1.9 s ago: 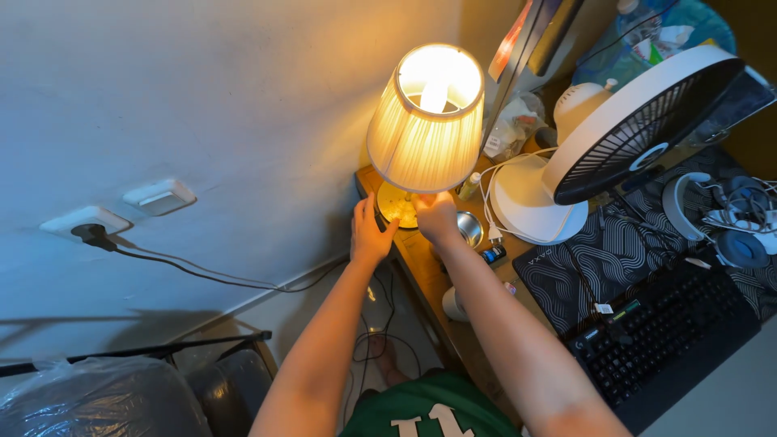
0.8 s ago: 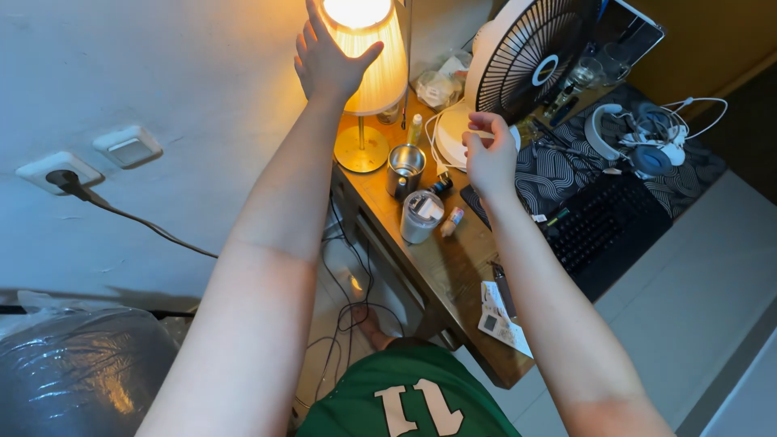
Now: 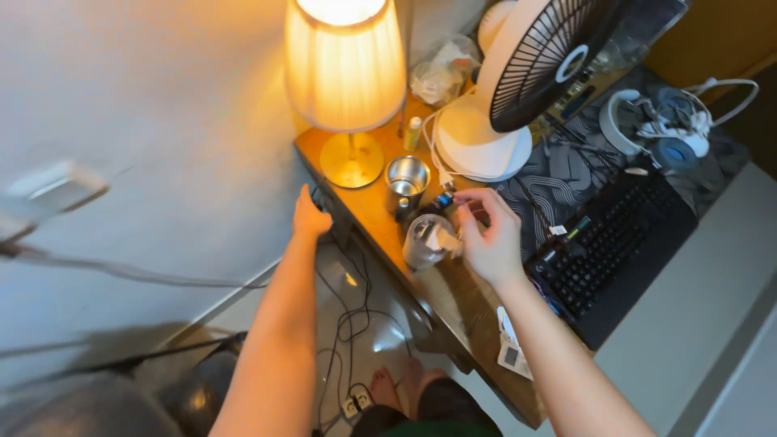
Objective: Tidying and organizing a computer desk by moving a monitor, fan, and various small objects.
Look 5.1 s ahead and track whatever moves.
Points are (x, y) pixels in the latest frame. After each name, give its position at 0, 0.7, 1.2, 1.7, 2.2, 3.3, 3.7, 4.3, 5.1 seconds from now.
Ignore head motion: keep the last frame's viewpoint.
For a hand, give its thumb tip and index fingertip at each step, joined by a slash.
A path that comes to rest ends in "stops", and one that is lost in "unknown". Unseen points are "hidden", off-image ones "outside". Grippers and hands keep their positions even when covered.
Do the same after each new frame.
left hand: (323, 209)/(305, 184) (312, 234)/(306, 222) (300, 239)/(277, 214) (318, 306)/(286, 285) (451, 360)/(418, 334) (613, 129)/(590, 89) outside outside (700, 2)/outside
right hand: (462, 206)/(458, 194) (467, 208)/(461, 199) (479, 224)/(470, 218) (517, 255)/(511, 244) (623, 287)/(612, 276) (776, 90)/(758, 83) outside outside outside

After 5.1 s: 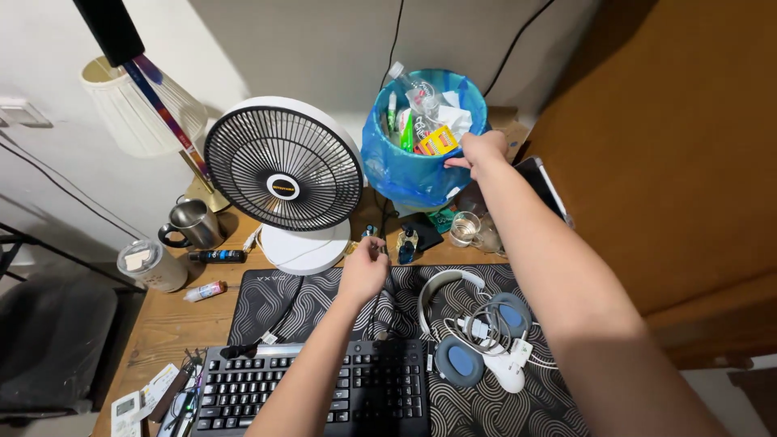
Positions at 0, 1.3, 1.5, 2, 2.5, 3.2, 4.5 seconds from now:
small trash bin with blue liner: (425, 134) (148, 218) (9, 292) outside outside outside outside
left hand: (383, 255)/(380, 244) (67, 135)/(89, 136) outside outside outside outside outside
right hand: (463, 137)/(465, 141) (204, 207)/(207, 205) outside outside outside outside outside

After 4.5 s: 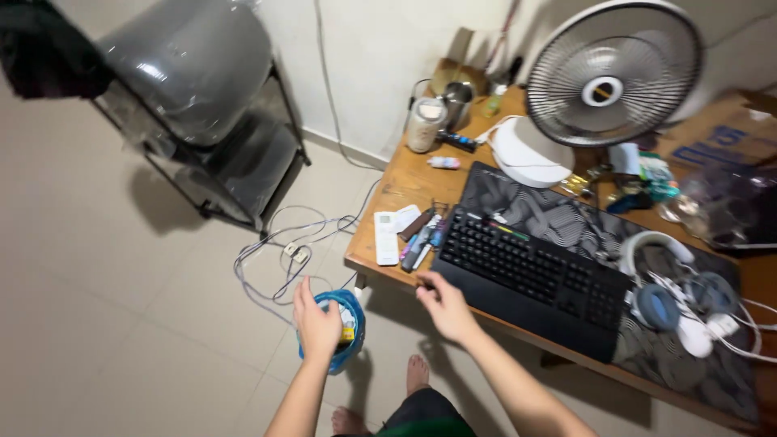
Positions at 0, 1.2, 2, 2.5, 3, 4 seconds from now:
white desk fan with black grille: (592, 95) (592, 95) (560, 93) (569, 84) (578, 79) outside
left hand: (331, 301)/(304, 276) (503, 169)/(499, 161) (496, 143)/(487, 153) (488, 146)/(477, 140) (486, 150)/(483, 151) (416, 94)/(400, 62)
right hand: (419, 294)/(417, 279) (553, 212)/(551, 210) (634, 92)/(662, 98) (634, 69)/(645, 58) (656, 61)/(671, 58) outside

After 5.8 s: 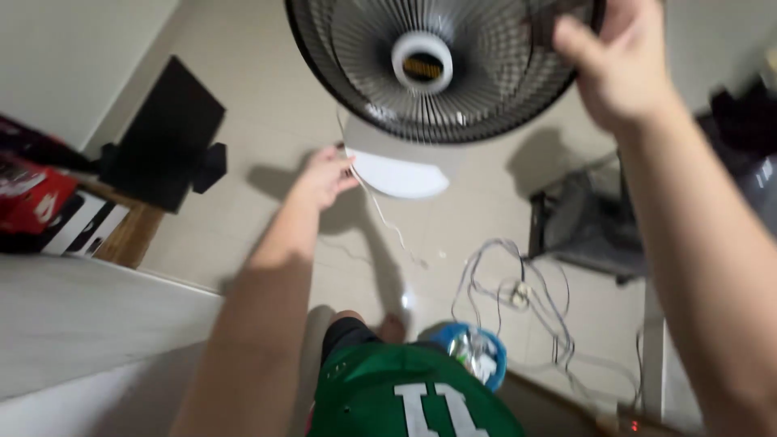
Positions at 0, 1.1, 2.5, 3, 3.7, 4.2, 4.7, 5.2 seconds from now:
white desk fan with black grille: (431, 67) (260, 183) (218, 244) (165, 190) (140, 189) (213, 288) stops
left hand: (352, 157)/(349, 148) (279, 282)/(261, 277) (176, 295)/(191, 283) (118, 225)/(132, 222) (88, 221)/(95, 230) (205, 316)/(213, 318) (222, 291)/(210, 298) (254, 354)/(221, 378)
right hand: (558, 29)/outside (319, 169)/(301, 116) (242, 203)/(221, 188) (199, 165)/(180, 149) (177, 166)/(151, 148) (250, 214)/(240, 211) (239, 235)/(218, 227) (249, 307)/(210, 308)

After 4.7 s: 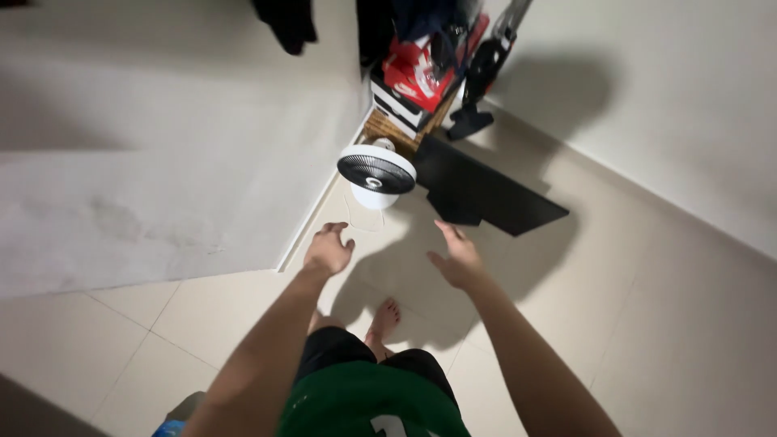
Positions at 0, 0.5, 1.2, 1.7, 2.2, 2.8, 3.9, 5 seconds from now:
left hand: (353, 239)/(344, 223) (258, 329)/(224, 294) outside outside outside outside outside outside
right hand: (430, 254)/(437, 223) (325, 305)/(319, 257) outside outside outside outside outside outside

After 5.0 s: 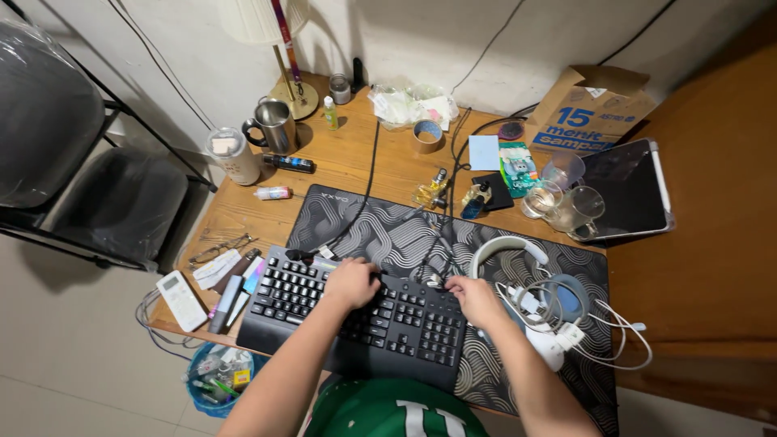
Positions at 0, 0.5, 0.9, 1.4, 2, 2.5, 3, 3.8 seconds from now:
small white and pink bottle: (273, 193) (273, 193) (282, 204) hidden hidden hidden hidden (133, 160)
black and blue spray bottle: (289, 163) (289, 163) (289, 163) (289, 163) (273, 174) (223, 217) (203, 193) (203, 193)
small yellow-green bottle with white cap: (330, 114) (330, 114) (330, 114) (330, 114) (330, 114) (330, 114) (330, 114) (310, 178)
left hand: (376, 282)/(376, 274) (324, 219)/(320, 221) (276, 212)/(278, 205) (249, 230)/(244, 212) (212, 212)/(200, 195) (240, 240)/(237, 212) (240, 245)/(244, 225) (213, 210)/(216, 206)
right hand: (456, 293)/(447, 285) (441, 267)/(439, 262) (407, 253)/(407, 248) (341, 211)/(339, 205) (293, 188)/(294, 171) (258, 245)/(258, 228) (321, 163)/(319, 152) (296, 174)/(295, 160)

